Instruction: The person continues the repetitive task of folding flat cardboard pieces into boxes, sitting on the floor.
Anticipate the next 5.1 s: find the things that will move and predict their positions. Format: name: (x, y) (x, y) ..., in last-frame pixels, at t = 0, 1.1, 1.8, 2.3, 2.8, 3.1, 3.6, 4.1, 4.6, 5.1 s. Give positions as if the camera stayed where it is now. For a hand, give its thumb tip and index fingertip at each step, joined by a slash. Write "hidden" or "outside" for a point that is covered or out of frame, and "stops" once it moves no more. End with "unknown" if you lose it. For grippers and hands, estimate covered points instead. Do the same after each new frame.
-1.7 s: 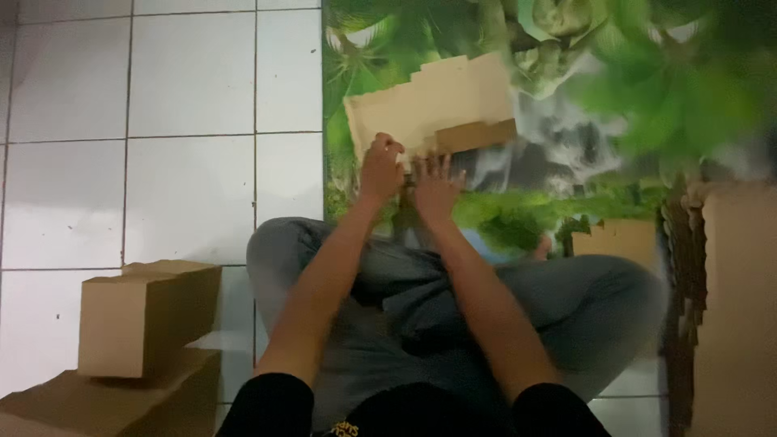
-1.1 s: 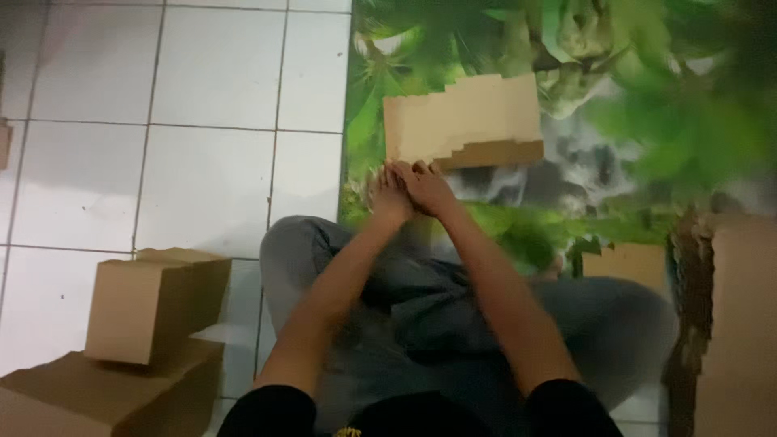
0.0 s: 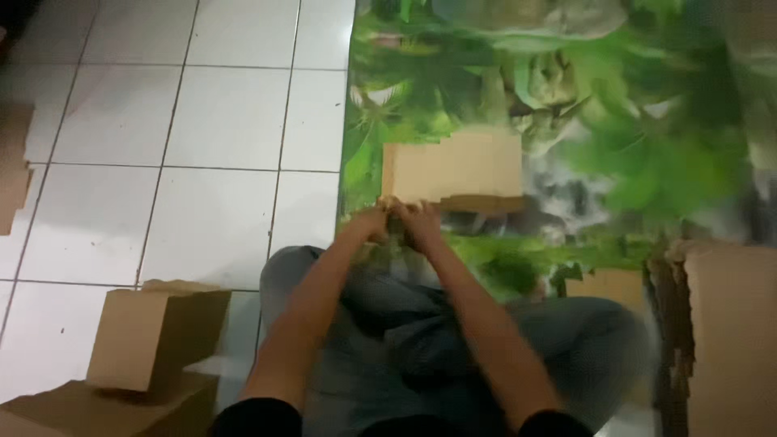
small scalloped cardboard box blank: (453, 172) (452, 165) (452, 165) (452, 166) (451, 166) (451, 166) (449, 171) (424, 177) (417, 167) (413, 162)
left hand: (387, 236)/(386, 222) (384, 196)/(380, 186) (387, 200)/(377, 190) (378, 199)/(378, 190) (378, 196)/(376, 189) (378, 197)/(377, 190) (373, 195)/(375, 186) (393, 211)/(386, 199) (406, 212)/(396, 179) (424, 212)/(399, 177)
right hand: (408, 222)/(397, 203) (408, 222)/(402, 202) (406, 212)/(420, 213) (395, 219)/(390, 197) (396, 220)/(387, 201) (385, 231)/(385, 207) (414, 231)/(415, 213) (464, 239)/(467, 238) (450, 231)/(456, 230) (419, 260)/(423, 245)

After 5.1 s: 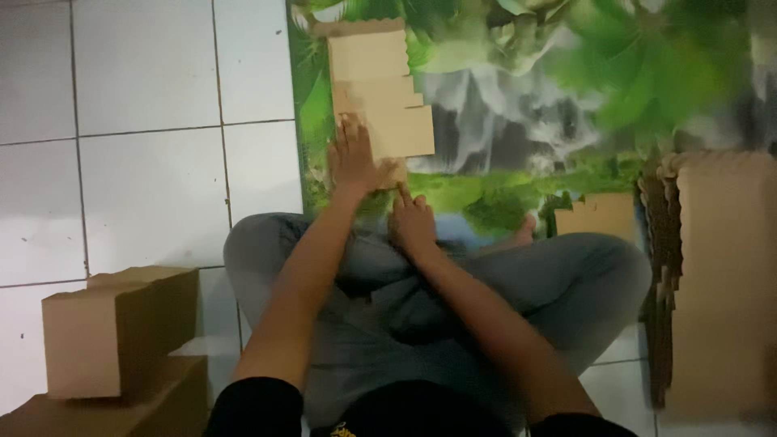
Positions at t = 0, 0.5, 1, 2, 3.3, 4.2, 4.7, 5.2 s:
small scalloped cardboard box blank: (376, 104) (377, 103) (374, 109) (369, 107) (378, 118) (375, 117) (375, 130) (377, 136)
left hand: (396, 162)/(362, 124) (393, 159)/(364, 124) (394, 167)/(365, 132) (391, 170)/(377, 131) (392, 152)/(386, 136) (400, 169)/(399, 131) (393, 196)/(394, 147) (402, 162)/(396, 129)
right hand: (397, 215)/(399, 198) (397, 214)/(403, 196) (433, 180)/(448, 148) (385, 187)/(403, 160) (423, 146)/(424, 130) (395, 127)/(403, 96) (398, 161)/(406, 131) (414, 129)/(413, 107)

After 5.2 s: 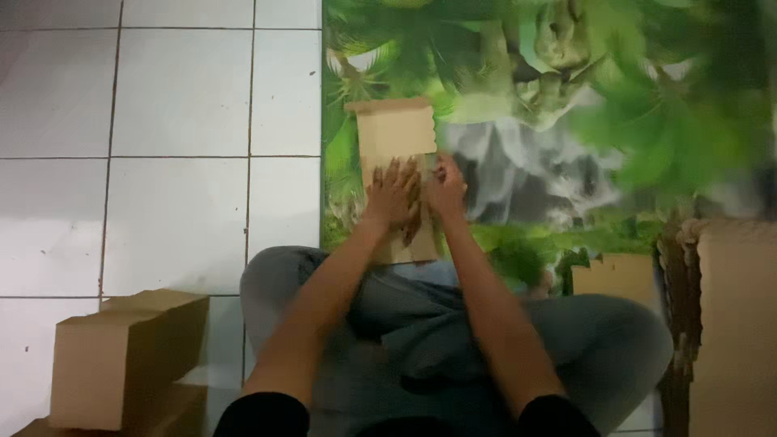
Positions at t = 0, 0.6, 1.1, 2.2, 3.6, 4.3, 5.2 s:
left hand: (421, 205)/(417, 173) (418, 207)/(416, 175) (423, 206)/(420, 174) (426, 198)/(416, 169) (360, 248)/(363, 211) (359, 218)/(345, 215) (425, 237)/(414, 225)
right hand: (435, 175)/(436, 153) (424, 177)/(424, 156) (420, 151)/(419, 125) (424, 230)/(425, 210) (426, 248)/(431, 234) (427, 225)/(450, 211) (421, 225)/(430, 220)

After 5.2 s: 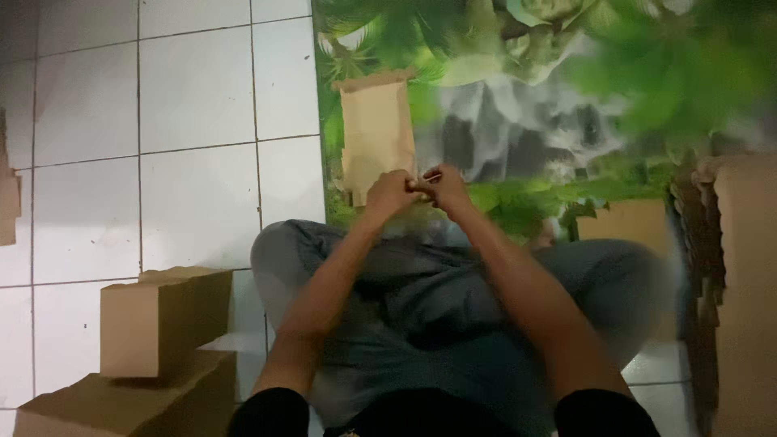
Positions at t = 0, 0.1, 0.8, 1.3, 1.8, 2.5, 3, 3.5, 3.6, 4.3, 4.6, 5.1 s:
small scalloped cardboard box blank: (378, 143) (379, 143) (376, 137) (376, 136) (374, 136) (374, 138) (373, 143) (374, 139) (373, 140) (418, 126) (424, 125) (425, 124)
left hand: (420, 194)/(410, 184) (426, 195)/(415, 191) (418, 183)/(416, 178) (416, 181)/(415, 178) (414, 186)/(412, 182) (412, 187)/(412, 187) (419, 188)/(417, 187) (419, 184)/(416, 180) (415, 185)/(413, 177) (405, 183)/(395, 175) (393, 181)/(397, 193) (417, 184)/(403, 173)
right hand: (414, 181)/(425, 176) (416, 179)/(426, 178) (439, 176)/(442, 173) (426, 181)/(428, 177) (426, 176)/(436, 179) (418, 170)/(423, 180) (421, 187)/(418, 182) (419, 177)/(421, 186) (418, 184)/(428, 188) (432, 172)/(444, 156) (421, 182)/(423, 171) (428, 179)/(427, 169)

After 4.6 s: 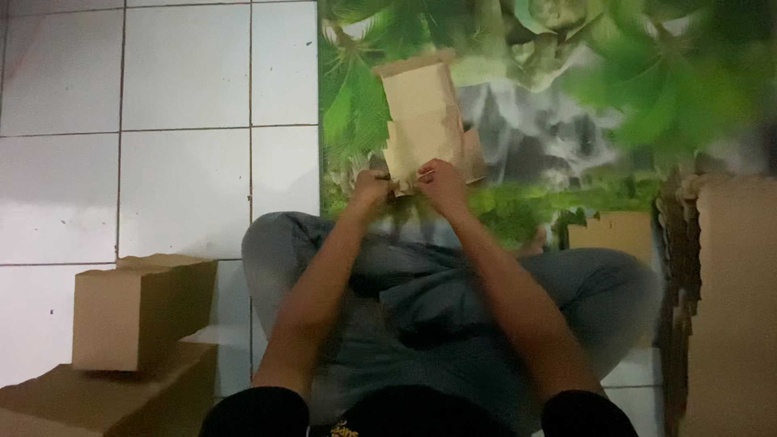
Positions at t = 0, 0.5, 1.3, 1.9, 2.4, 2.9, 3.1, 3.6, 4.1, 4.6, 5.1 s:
small scalloped cardboard box blank: (426, 125) (428, 125) (428, 124) (435, 126) (426, 128) (424, 129) (425, 131) (420, 151) (403, 161) (392, 160) (392, 162)
left hand: (392, 180)/(394, 192) (418, 185)/(402, 173) (414, 173)/(408, 169) (418, 177)/(411, 170) (396, 181)/(388, 174) (390, 163)/(382, 138) (390, 156)/(386, 142) (406, 148)/(395, 148) (431, 167)/(424, 176) (420, 165)/(420, 166) (422, 168)/(421, 171)
right hand: (420, 182)/(422, 171) (427, 180)/(426, 170) (422, 184)/(423, 171) (423, 177)/(420, 182) (479, 157)/(491, 136) (461, 171)/(470, 141) (458, 170)/(460, 142) (453, 174)/(452, 148) (435, 170)/(431, 172) (436, 171)/(439, 159) (432, 172)/(434, 164)

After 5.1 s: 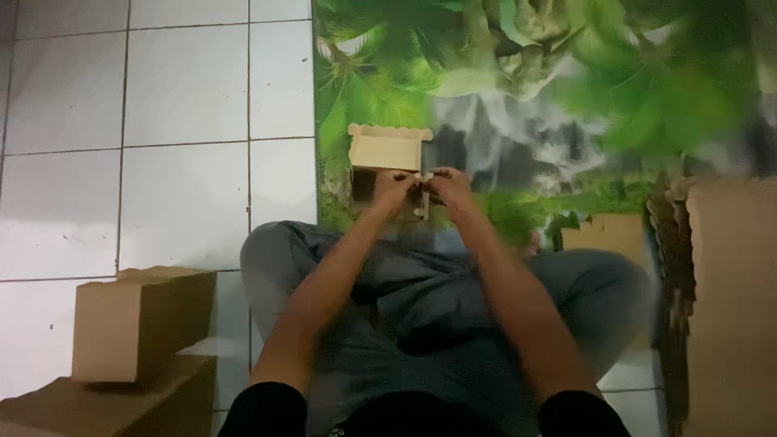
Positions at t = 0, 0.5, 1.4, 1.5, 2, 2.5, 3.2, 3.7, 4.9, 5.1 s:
small scalloped cardboard box blank: (387, 171) (387, 173) (388, 173) (388, 173) (389, 173) (392, 174) (394, 170) (401, 168) (438, 159) (444, 162)
left hand: (417, 177)/(416, 180) (418, 174)/(416, 181) (419, 181)/(414, 184) (426, 178)/(411, 180) (434, 177)/(411, 177) (430, 181)/(421, 183) (429, 203)/(428, 198) (427, 208)/(426, 200) (407, 181)/(396, 166) (406, 181)/(400, 168)
right hand: (426, 180)/(429, 172) (427, 182)/(431, 175) (425, 181)/(429, 177) (424, 180)/(427, 177) (426, 180)/(428, 178) (428, 183)/(429, 179) (430, 173)/(433, 180) (440, 208)/(440, 203) (422, 169)/(430, 171) (413, 172)/(421, 168)

